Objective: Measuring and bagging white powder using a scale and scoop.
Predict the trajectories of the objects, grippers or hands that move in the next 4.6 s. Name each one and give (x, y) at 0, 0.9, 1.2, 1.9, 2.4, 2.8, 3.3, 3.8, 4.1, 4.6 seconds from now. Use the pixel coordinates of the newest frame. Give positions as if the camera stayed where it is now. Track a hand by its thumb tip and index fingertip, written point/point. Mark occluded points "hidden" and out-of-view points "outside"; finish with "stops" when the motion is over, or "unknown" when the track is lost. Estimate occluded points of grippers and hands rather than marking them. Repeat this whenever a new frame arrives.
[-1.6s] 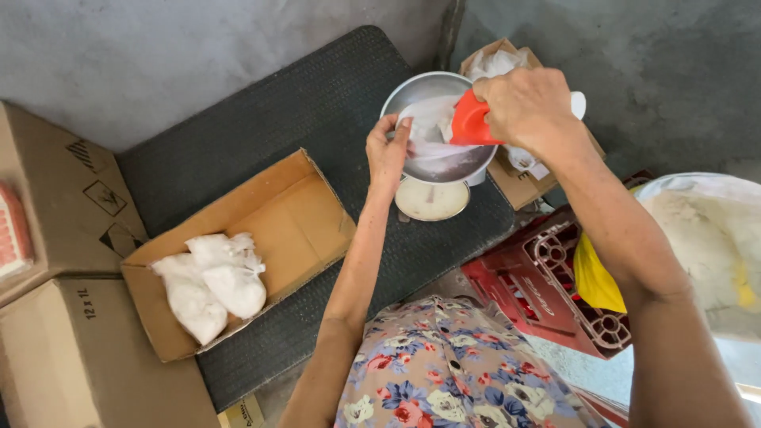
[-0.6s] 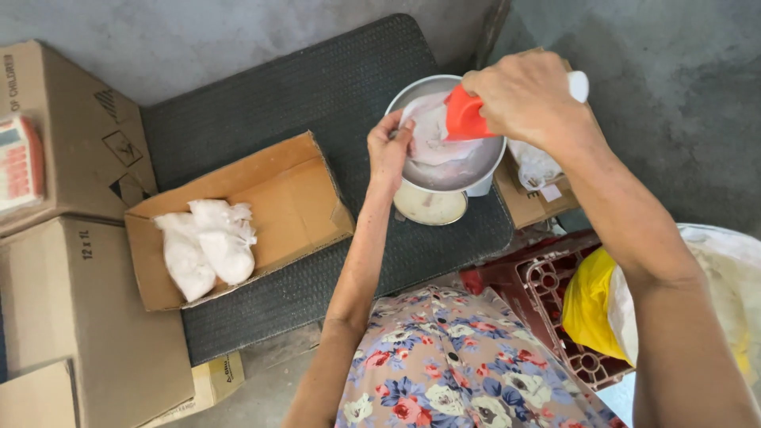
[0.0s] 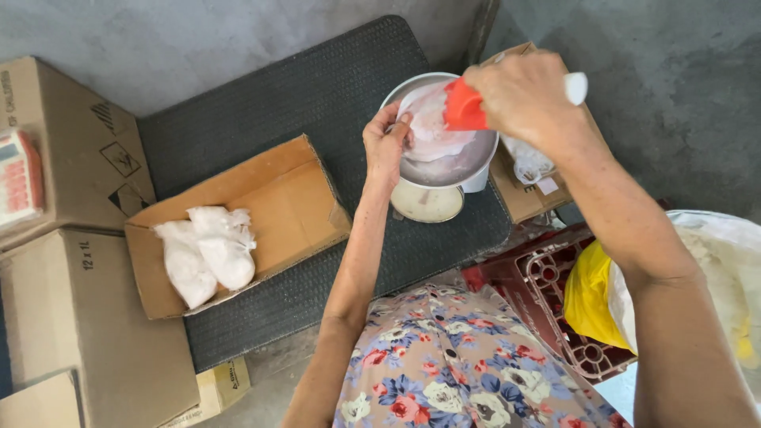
red plastic scoop: (471, 105) (518, 114) (582, 137) outside outside outside outside outside outside outside
clear plastic bag of white powder: (433, 124) (448, 121) (479, 118) (496, 134) stops
left hand: (407, 115)/(408, 103) (426, 123)/(425, 105) (462, 117)/(455, 94) (667, 226)/(676, 213) (679, 220)/(683, 216) (709, 185)/(716, 197) (716, 187)/(730, 209) (711, 199)/(710, 224) (704, 204)/(707, 228) (746, 174)/(744, 190)
right hand: (490, 106)/(478, 93) (535, 119)/(536, 100) (607, 162)/(624, 156) outside outside outside outside (759, 269)/outside (760, 262)/outside outside

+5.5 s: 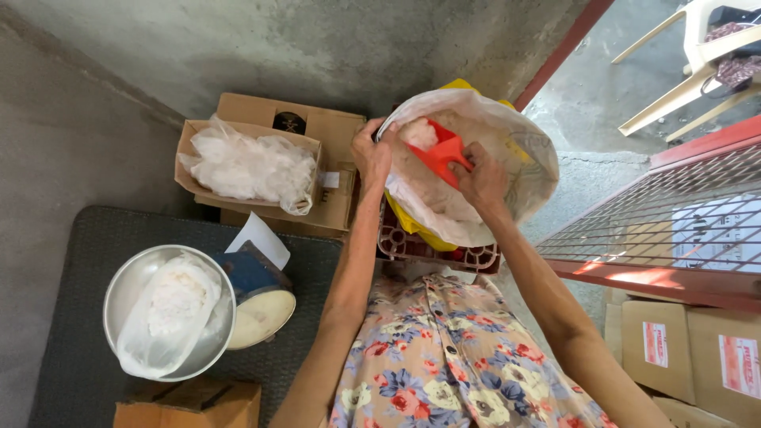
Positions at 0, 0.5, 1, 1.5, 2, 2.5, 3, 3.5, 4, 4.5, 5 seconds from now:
red plastic scoop: (441, 151) (440, 152) (478, 173) (414, 205) (227, 302) (143, 365) (85, 398) outside (71, 401) (47, 422) (68, 386)
clear plastic bag of white powder: (171, 311) (171, 311) (171, 311) (171, 311) (171, 311) (117, 350) (122, 372) (98, 387) (97, 380) (102, 382) (108, 361)
left hand: (394, 126)/(389, 121) (393, 127)/(385, 122) (395, 155)/(384, 142) (349, 240)/(333, 226) (118, 411)/(97, 411) (90, 386)/(89, 375) (59, 400)/(63, 384) (35, 417)/(43, 395) (41, 417)/(48, 396) (49, 410)/(55, 391) (70, 387)/(69, 369)
right hand: (449, 165)/(465, 156) (452, 167)/(468, 162) (496, 191)/(512, 192) (435, 216)/(448, 210) (257, 300)/(262, 294) (163, 357)/(155, 344) (105, 389)/(91, 377) (72, 424)/(46, 419) (77, 387)/(55, 388) (68, 407)/(46, 401) (96, 375)/(79, 369)

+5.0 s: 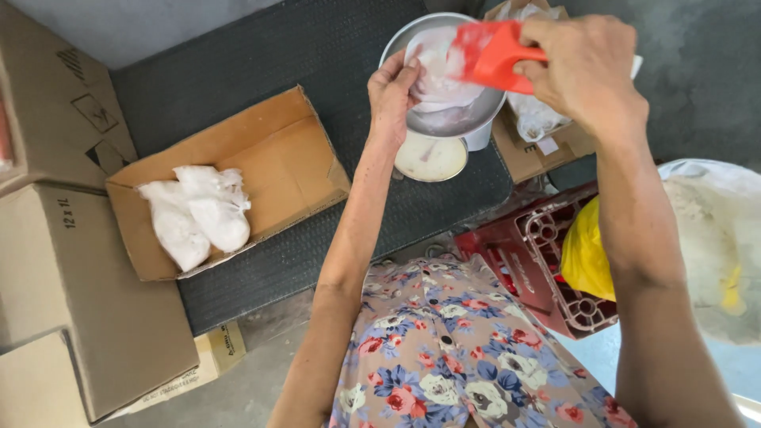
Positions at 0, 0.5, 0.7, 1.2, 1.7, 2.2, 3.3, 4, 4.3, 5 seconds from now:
red plastic scoop: (495, 56) (535, 65) (621, 96) outside outside outside outside outside (670, 275) (670, 275)
left hand: (414, 60)/(419, 48) (422, 68)/(416, 49) (423, 71)/(406, 45) (592, 150)/(611, 130) (653, 241)/(670, 223) (666, 231)/(674, 210) (663, 225)/(674, 201) (653, 218)/(663, 190) (613, 189)/(604, 194) (361, 93)/(341, 68)
right hand: (516, 71)/(527, 54) (549, 94)/(568, 83) (612, 126)/(629, 125) outside (740, 329)/outside outside outside outside (755, 192)/(737, 199) (445, 45)/(463, 15)

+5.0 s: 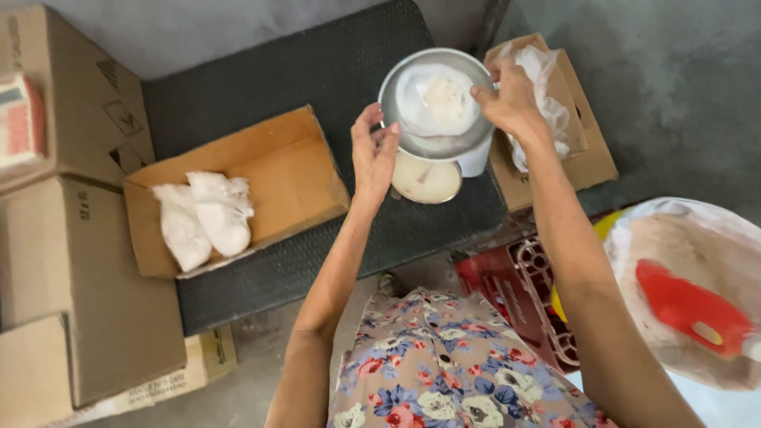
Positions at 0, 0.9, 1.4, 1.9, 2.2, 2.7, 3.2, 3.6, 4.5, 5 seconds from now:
clear plastic bag of white powder: (436, 100) (428, 82) (429, 87) (437, 104) (430, 112) (438, 112) (441, 118) (426, 127) (440, 135) (429, 140)
left hand: (394, 128)/(376, 104) (383, 2)/(385, 20) outside/(376, 1) outside (441, 20)/(437, 22) (441, 148)/(430, 77) (436, 118)/(429, 104) (457, 127)/(448, 104) (435, 126)/(438, 112) (443, 128)/(438, 113)

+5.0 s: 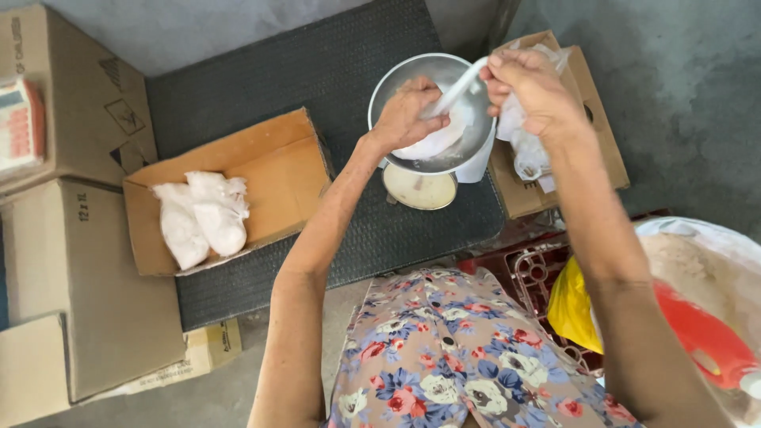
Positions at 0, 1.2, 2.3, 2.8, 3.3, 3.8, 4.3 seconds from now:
clear plastic bag of white powder: (433, 134) (432, 123) (425, 105) (427, 111) (429, 123) (420, 117) (436, 109)
left hand: (446, 123)/(441, 108) (424, 88)/(423, 88) (410, 104)/(415, 101) (419, 109)/(416, 101) (419, 108)/(423, 103) (411, 112)/(411, 105) (433, 114)/(421, 103)
right hand: (488, 65)/(485, 84) (480, 61)/(482, 80) (420, 115)/(422, 107) (425, 103)/(430, 101) (426, 101)/(426, 95) (421, 108)/(424, 102) (428, 87)/(426, 80)

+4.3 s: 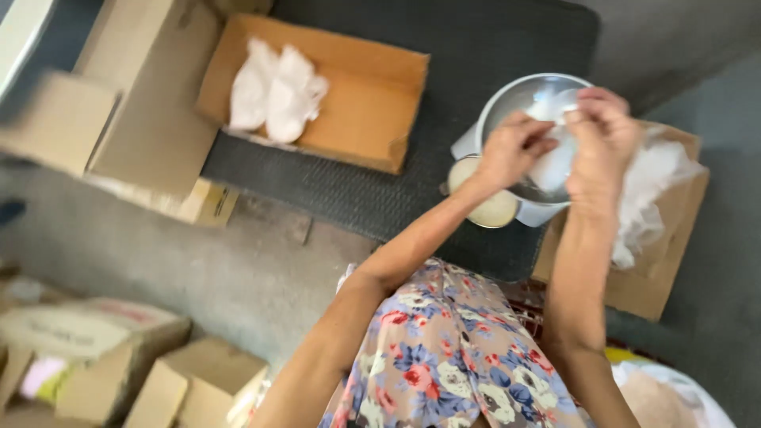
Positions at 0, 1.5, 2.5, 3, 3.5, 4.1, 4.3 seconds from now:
clear plastic bag of white powder: (554, 140) (298, 133) (271, 134) (291, 132) stops
bunch of empty plastic bags: (649, 190) (649, 190) (649, 190) (649, 190) (649, 190) (641, 214) (638, 217)
left hand: (552, 144)/(549, 127) (244, 114)/(249, 111) (267, 92)/(248, 79) (493, 378)/(532, 352) (554, 307)/(571, 288) (574, 306)/(597, 305) (567, 293)/(587, 289)
right hand: (571, 117)/(576, 110) (263, 137)/(290, 96) (316, 121)/(316, 111) (410, 167)/(406, 161) (586, 283)/(591, 282) (650, 257)/(668, 255) (703, 273)/(699, 273)

